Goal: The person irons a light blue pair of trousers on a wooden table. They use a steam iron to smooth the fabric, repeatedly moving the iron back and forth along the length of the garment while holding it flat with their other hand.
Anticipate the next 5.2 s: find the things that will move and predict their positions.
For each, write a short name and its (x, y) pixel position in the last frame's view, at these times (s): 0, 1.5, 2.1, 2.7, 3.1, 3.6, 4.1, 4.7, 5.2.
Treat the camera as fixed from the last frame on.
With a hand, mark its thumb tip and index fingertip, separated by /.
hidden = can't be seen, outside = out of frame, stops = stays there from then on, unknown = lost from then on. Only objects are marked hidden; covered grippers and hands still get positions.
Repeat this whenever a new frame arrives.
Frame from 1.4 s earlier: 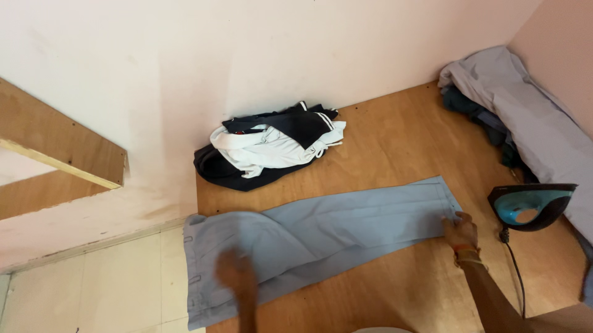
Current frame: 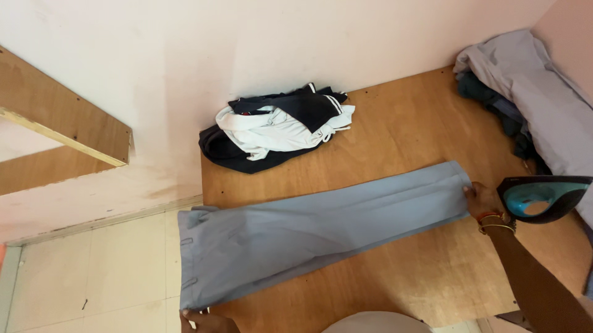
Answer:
light blue trousers: (320, 229) (320, 237) (316, 235) (326, 234) (326, 234) (326, 232) (323, 224) (322, 222) (321, 209)
left hand: (184, 312)/(183, 310) (203, 263)/(181, 267) (175, 266)/(172, 257) (276, 287)/(260, 255) (273, 286)/(254, 265) (284, 209)/(280, 203) (273, 207)/(266, 203) (229, 227)/(222, 220) (226, 202)/(219, 198)
right hand: (462, 186)/(468, 186) (424, 198)/(431, 178) (424, 210)/(433, 187) (423, 210)/(431, 186) (424, 206)/(432, 185) (406, 190)/(406, 174) (404, 192)/(406, 173) (444, 176)/(456, 175) (460, 171)/(469, 152)

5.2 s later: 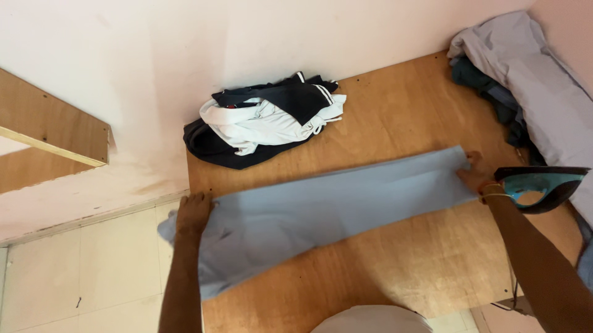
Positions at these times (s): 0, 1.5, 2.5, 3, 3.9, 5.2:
black and teal steam iron: (536, 189) (538, 173) (358, 193) (359, 195) (375, 182) (434, 179)
left hand: (215, 203)/(208, 199) (320, 218)/(313, 192) (332, 234)/(314, 196) (337, 215)/(323, 187) (350, 229)/(331, 185) (347, 230)/(329, 186)
right hand: (456, 168)/(466, 148) (530, 182)/(540, 182) (354, 180)/(360, 161) (355, 185)/(361, 166) (370, 168)/(378, 150) (436, 162)/(449, 146)

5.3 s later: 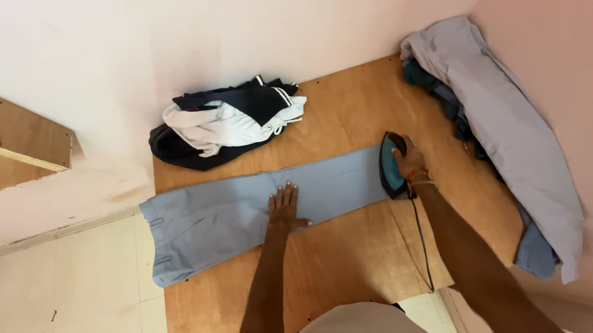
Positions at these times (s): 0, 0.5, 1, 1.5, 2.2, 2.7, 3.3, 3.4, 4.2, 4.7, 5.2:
black and teal steam iron: (395, 166) (402, 198) (371, 175) (349, 211) (323, 208) (301, 200) (315, 228) (313, 226) (371, 180) (315, 194) (351, 188)
left hand: (310, 226)/(294, 186) (268, 227)/(248, 204) (270, 235)/(249, 204) stops
right hand: (393, 148)/(405, 133) (396, 185)/(406, 168) (366, 159)/(373, 149) (341, 203)/(345, 183) (313, 198)/(319, 179) (290, 187)/(297, 169) (306, 217)/(311, 198) (305, 216)/(312, 197) (372, 182)/(365, 166) (301, 197)/(303, 187) (339, 188)/(342, 180)

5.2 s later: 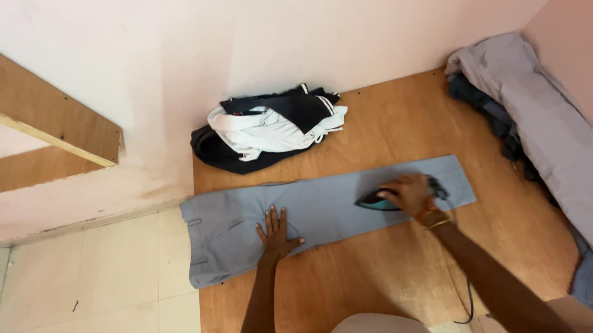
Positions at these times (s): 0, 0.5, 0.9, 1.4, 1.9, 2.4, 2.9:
black and teal steam iron: (394, 197) (404, 193) (350, 198) (365, 230) (351, 194) (362, 214) (361, 202)
left hand: (305, 241)/(282, 208) (306, 240)/(282, 207) (304, 234)/(282, 208) (304, 231)/(282, 209) (328, 220)/(316, 196) (340, 231)/(325, 200) (341, 229)/(325, 200)
right hand: (381, 197)/(383, 188) (403, 194)/(398, 179) (344, 186)/(342, 169) (371, 235)/(375, 210) (354, 192)/(358, 170) (366, 217)/(372, 193) (365, 204)/(370, 181)

